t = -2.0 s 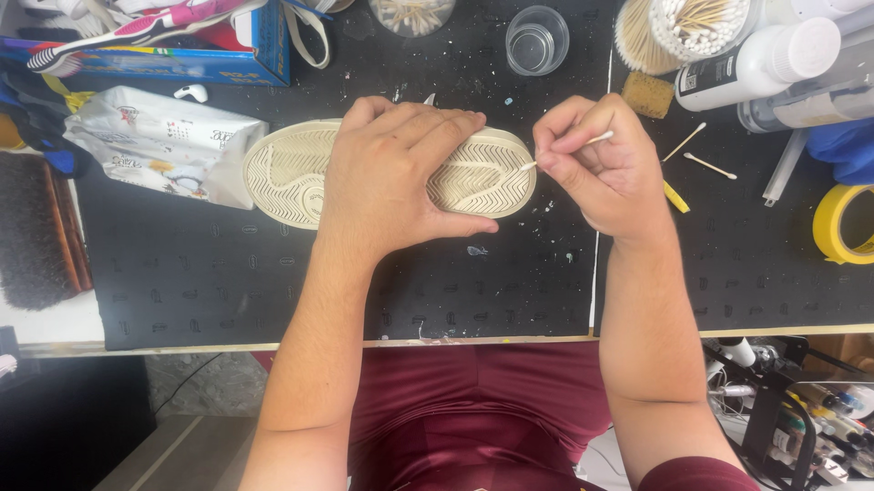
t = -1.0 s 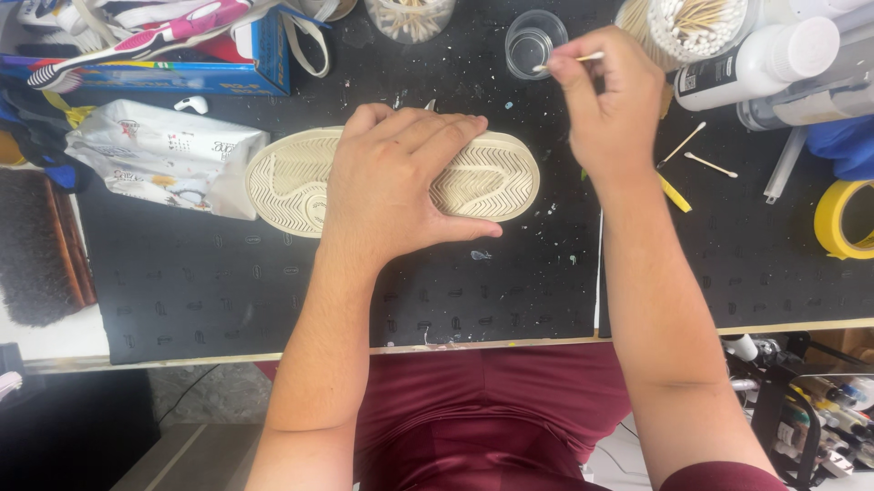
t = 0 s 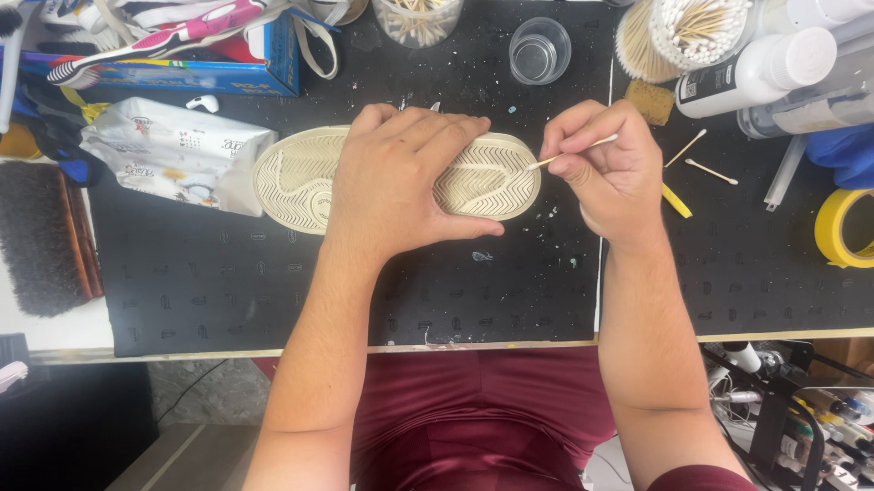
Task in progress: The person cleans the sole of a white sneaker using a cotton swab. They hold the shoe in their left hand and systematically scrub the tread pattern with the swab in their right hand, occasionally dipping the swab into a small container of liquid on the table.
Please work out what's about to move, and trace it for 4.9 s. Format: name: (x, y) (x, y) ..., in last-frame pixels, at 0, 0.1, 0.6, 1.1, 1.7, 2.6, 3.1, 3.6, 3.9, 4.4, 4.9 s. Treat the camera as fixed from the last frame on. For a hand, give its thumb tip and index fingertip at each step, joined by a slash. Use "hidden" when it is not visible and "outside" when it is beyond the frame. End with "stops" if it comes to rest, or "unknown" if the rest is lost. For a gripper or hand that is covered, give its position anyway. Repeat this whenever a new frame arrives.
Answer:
wooden cotton swab: (572, 153) (573, 153) (570, 155) (559, 147) (582, 163) (568, 156) (573, 172) (560, 157) (564, 167) (563, 156) (565, 171)
right hand: (552, 163)/(578, 145) (553, 161)/(579, 151) (548, 158)/(573, 152) (540, 148)/(564, 136) (553, 179)/(561, 166) (539, 165)/(548, 157) (543, 184)/(551, 174) (533, 164)/(545, 156) (537, 172)/(546, 164) (533, 166)/(544, 158) (538, 181)/(549, 173)

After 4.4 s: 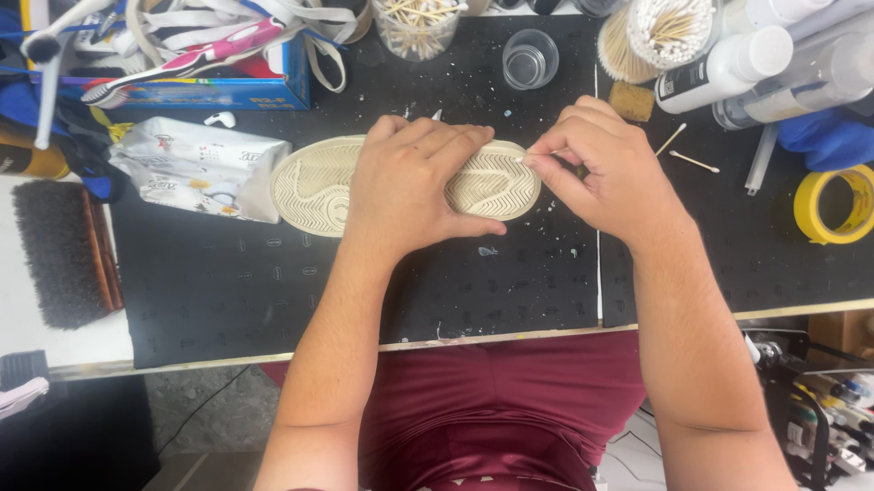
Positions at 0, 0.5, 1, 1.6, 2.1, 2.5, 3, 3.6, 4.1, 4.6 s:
wooden cotton swab: (560, 153) (562, 167) (554, 153) (566, 169) (567, 171) (564, 168) (552, 161) (566, 65) (584, 87) (567, 174)
right hand: (533, 163)/(543, 155) (538, 177)/(548, 170) (526, 161)/(538, 156) (535, 175)/(547, 170) (534, 181)/(543, 169) (536, 176)/(541, 164) (525, 165)/(535, 159) (553, 65)/(560, 62) (571, 81)/(579, 84) (545, 173)/(555, 170)

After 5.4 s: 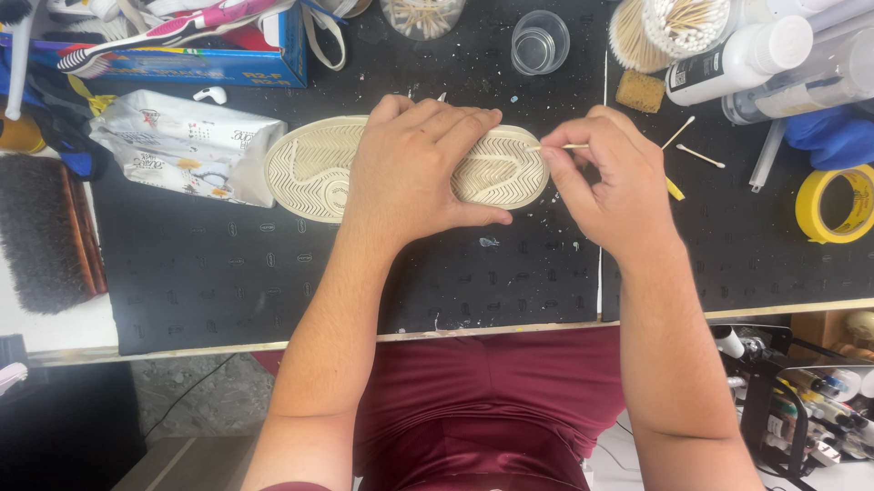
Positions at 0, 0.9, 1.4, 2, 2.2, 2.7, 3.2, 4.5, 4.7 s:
wooden cotton swab: (572, 146) (564, 141) (568, 146) (571, 153) (572, 158) (574, 163) (569, 153) (555, 146) (566, 164)
right hand: (546, 150)/(552, 142) (534, 145)/(545, 139) (537, 151)/(545, 146) (542, 158)/(553, 154) (537, 165)/(555, 163) (542, 167)/(558, 165) (536, 155)/(551, 153) (524, 143)/(543, 147) (532, 163)/(550, 165)

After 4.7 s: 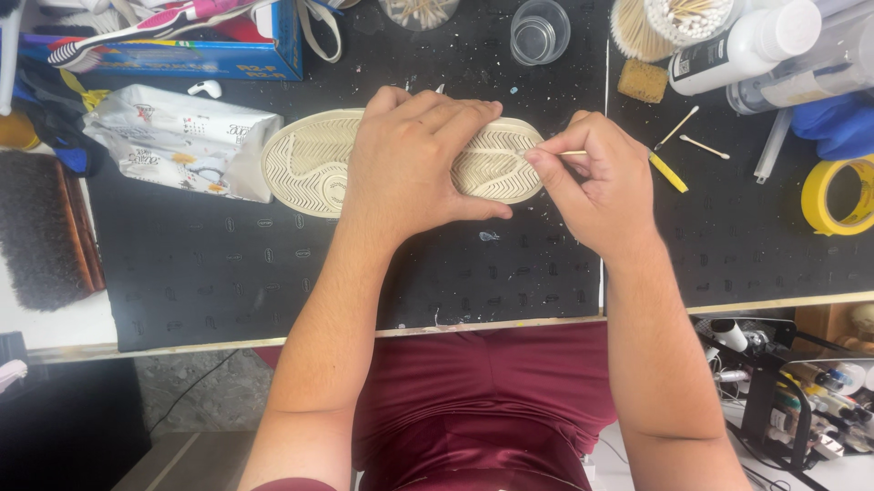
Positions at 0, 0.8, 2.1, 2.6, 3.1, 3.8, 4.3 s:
left hand: (505, 221)/(491, 110) (505, 218)/(492, 109) (508, 214)/(494, 104) (507, 216)/(494, 104) (505, 206)/(492, 100) (509, 205)/(490, 96) (508, 202)/(488, 93)
right hand: (532, 152)/(551, 155) (527, 156)/(543, 158) (530, 129)/(546, 139) (535, 135)/(554, 141) (549, 159)/(558, 158) (545, 140)/(555, 140) (537, 137)/(545, 136)

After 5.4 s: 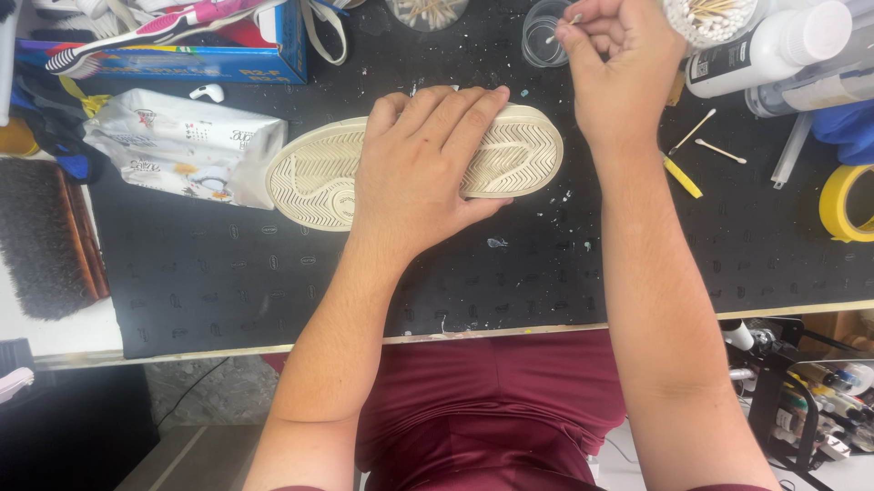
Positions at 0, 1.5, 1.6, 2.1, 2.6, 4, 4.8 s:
wooden cotton swab: (568, 26) (574, 143) (575, 151) (574, 138) (576, 147) stops
right hand: (565, 22)/(580, 12) (547, 146)/(559, 139) (552, 151)/(559, 142) (547, 141)/(553, 131) (554, 147)/(553, 137) (556, 142)/(564, 138) (552, 149)/(560, 142)

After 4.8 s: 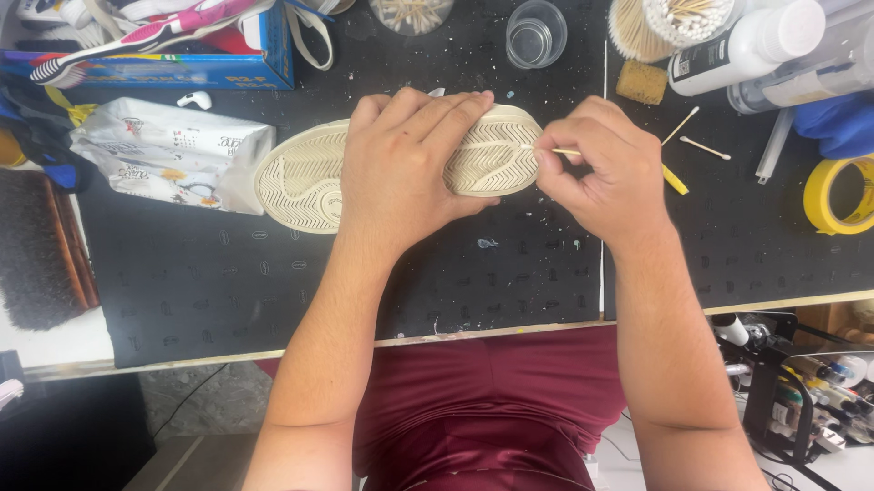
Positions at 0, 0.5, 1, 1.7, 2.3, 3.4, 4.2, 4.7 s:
wooden cotton swab: (564, 150) (565, 136) (558, 150) (545, 143) (540, 137) (553, 138) (548, 137) (546, 142)
right hand: (538, 149)/(545, 142) (539, 136)/(548, 135) (533, 150)/(540, 140) (524, 144)/(532, 142) (516, 136)/(529, 136) stops

